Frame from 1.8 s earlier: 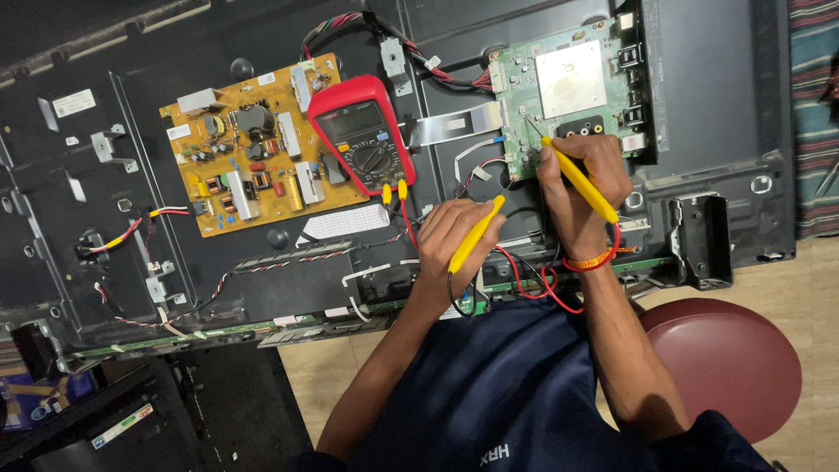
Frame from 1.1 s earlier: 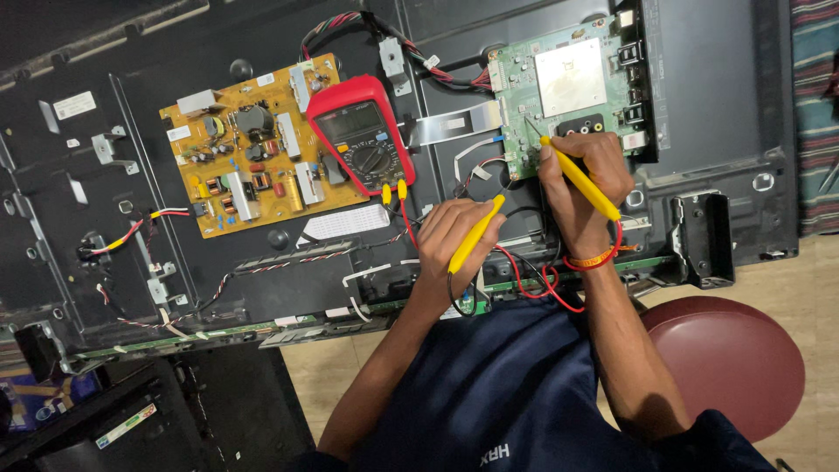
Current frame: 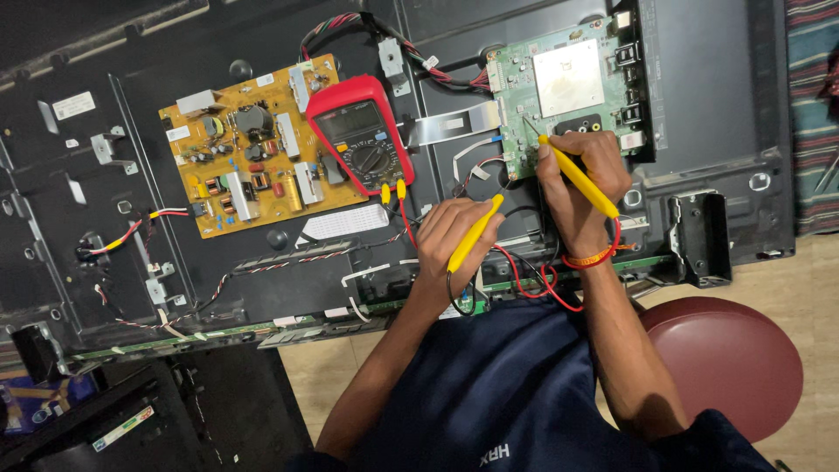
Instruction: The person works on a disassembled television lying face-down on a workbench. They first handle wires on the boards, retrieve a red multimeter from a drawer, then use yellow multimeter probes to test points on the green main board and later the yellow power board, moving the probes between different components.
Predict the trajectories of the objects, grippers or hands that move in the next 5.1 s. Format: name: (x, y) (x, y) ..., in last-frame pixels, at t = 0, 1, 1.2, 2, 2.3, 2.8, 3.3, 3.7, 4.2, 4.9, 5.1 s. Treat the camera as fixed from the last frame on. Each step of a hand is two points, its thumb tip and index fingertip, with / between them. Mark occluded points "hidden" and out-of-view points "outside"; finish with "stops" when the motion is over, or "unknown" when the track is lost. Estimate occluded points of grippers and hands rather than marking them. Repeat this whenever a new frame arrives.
yellow probe with red lead: (578, 176) (581, 178) (580, 180) (578, 178) (578, 178) (579, 181) (580, 182) (578, 182) (571, 175) (588, 212) (594, 223)
yellow probe with black lead: (473, 233) (471, 234) (471, 234) (472, 234) (472, 234) (472, 234) (471, 234) (471, 234) (472, 235) (472, 262) (473, 282)
left hand: (498, 220)/(489, 205) (496, 219)/(486, 204) (496, 219)/(486, 204) (497, 220)/(487, 205) (497, 220)/(487, 204) (496, 220)/(488, 205) (497, 220)/(487, 205) (496, 221)/(486, 206) (497, 220)/(487, 205) (499, 245)/(486, 230) (496, 263)/(484, 247)
right hand: (545, 146)/(556, 142) (544, 148)/(557, 144) (547, 146)/(560, 147) (544, 145)/(559, 149) (546, 144)/(559, 148) (546, 148)/(560, 150) (548, 146)/(561, 148) (545, 148)/(560, 152) (537, 147)/(552, 147) (559, 172)/(571, 171) (558, 185)/(573, 182)

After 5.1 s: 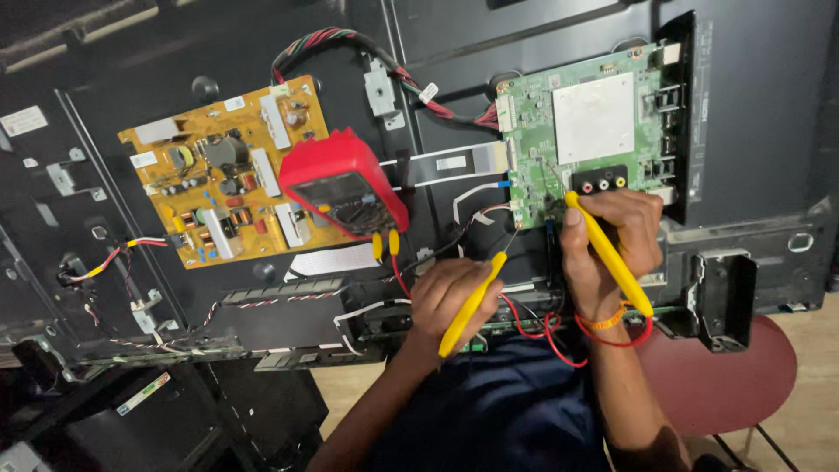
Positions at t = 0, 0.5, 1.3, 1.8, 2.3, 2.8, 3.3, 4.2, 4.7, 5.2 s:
yellow probe with red lead: (607, 252) (670, 263) (651, 231) (651, 230) (655, 231) (648, 231) (650, 230) stops
yellow probe with black lead: (472, 304) (472, 326) (476, 329) stops
left hand: (497, 282)/(486, 270) (498, 302)/(487, 284) (504, 304)/(490, 289) stops
right hand: (572, 205)/(588, 202) (605, 227)/(621, 207) (586, 198)/(593, 193) stops

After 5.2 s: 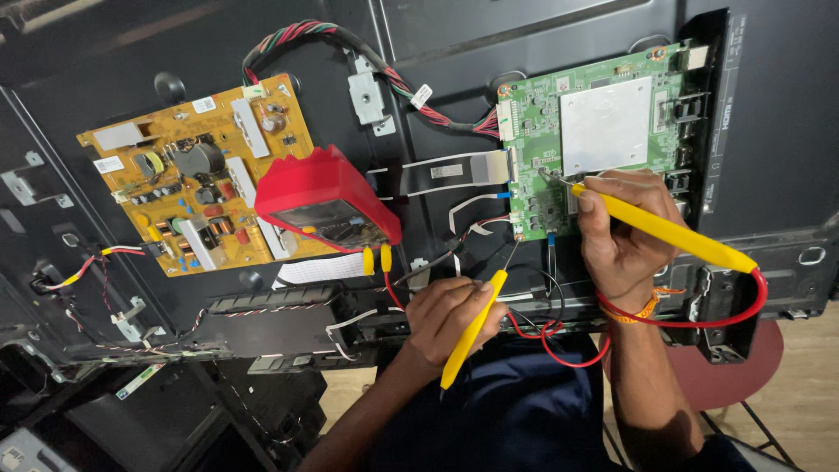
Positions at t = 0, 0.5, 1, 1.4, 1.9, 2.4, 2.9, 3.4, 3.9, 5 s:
yellow probe with red lead: (659, 227) (660, 228) (660, 232) (656, 233) (656, 235) (652, 234) (650, 231) (647, 231) (642, 226) (635, 156)
yellow probe with black lead: (475, 328) (475, 329) (475, 330) (474, 330) (475, 330) (476, 330) (476, 328) (474, 326) (472, 319) (471, 271)
left hand: (504, 302)/(490, 288) (503, 303)/(489, 288) (503, 300)/(491, 288) (502, 303)/(490, 289) (502, 302)/(489, 290) (502, 301)/(490, 289) (505, 302)/(491, 287) (504, 298)/(490, 285) (499, 292)/(486, 278) (499, 249)/(488, 237)
right hand: (590, 188)/(599, 190) (590, 190)/(599, 189) (588, 194)/(599, 192) (584, 197)/(597, 192) (584, 197)/(597, 192) (584, 194)/(595, 192) (581, 189)/(596, 187) (581, 187)/(594, 181) (577, 185)/(590, 176) (573, 130)/(583, 125)

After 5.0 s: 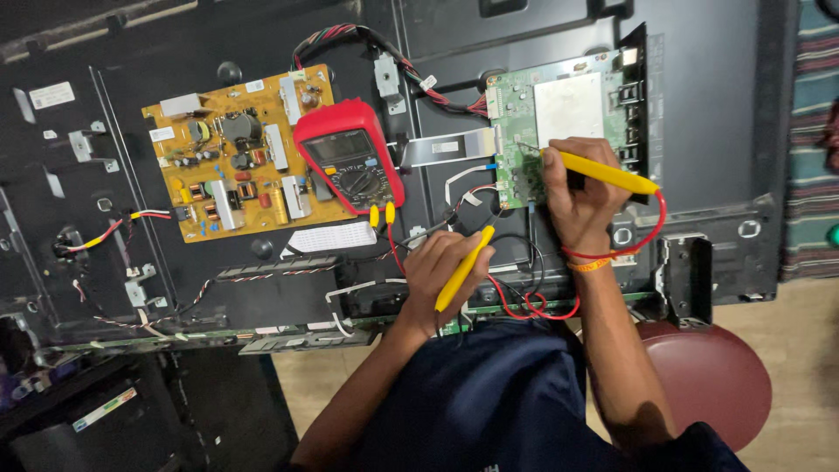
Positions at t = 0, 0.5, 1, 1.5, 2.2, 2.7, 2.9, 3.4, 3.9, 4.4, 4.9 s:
yellow probe with red lead: (600, 170) (598, 148) (650, 191) (584, 193) (569, 205) (577, 193) (579, 188) (576, 188) (578, 187) (612, 128) (605, 81)
yellow probe with black lead: (464, 267) (462, 247) (463, 245) (461, 248) (462, 253) (465, 248) stops
left hand: (489, 250)/(479, 235) (487, 231)/(475, 222) (488, 229)/(477, 219) (486, 232)/(477, 222) (486, 238)/(476, 226) (489, 233)/(479, 220) stops
right hand: (550, 149)/(557, 146) (551, 133)/(556, 130) (603, 158)/(605, 157) (550, 161)/(559, 158) (532, 171)/(547, 160) (543, 164)/(555, 155) (543, 161)/(553, 152) (545, 159)/(552, 151) (546, 156)/(552, 150) (562, 105)/(569, 103) (556, 73)/(562, 81)

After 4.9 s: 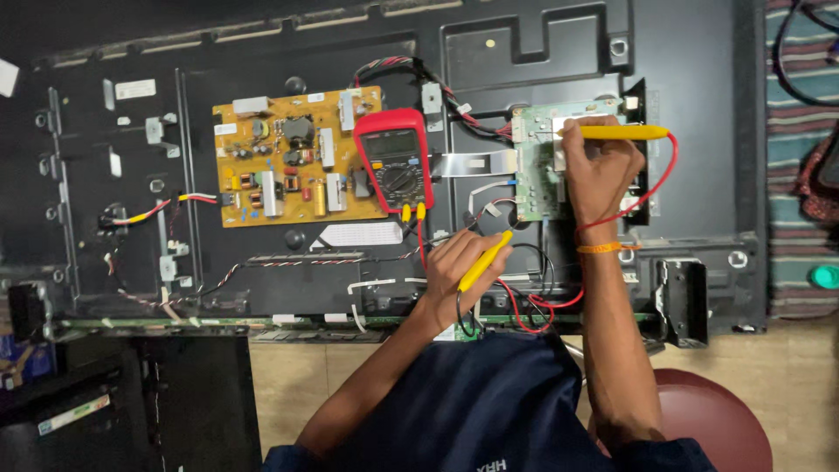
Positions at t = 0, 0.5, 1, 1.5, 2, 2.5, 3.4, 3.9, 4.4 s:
yellow probe with red lead: (613, 132) (565, 176) (404, 134) (443, 108) (603, 215) (570, 221) (572, 217) stops
right hand: (572, 122)/(576, 130) (532, 143)/(533, 131) (380, 160)/(377, 108) (404, 121)/(417, 70) (578, 187)/(586, 169) (547, 194)/(556, 185) (549, 191)/(555, 185) stops

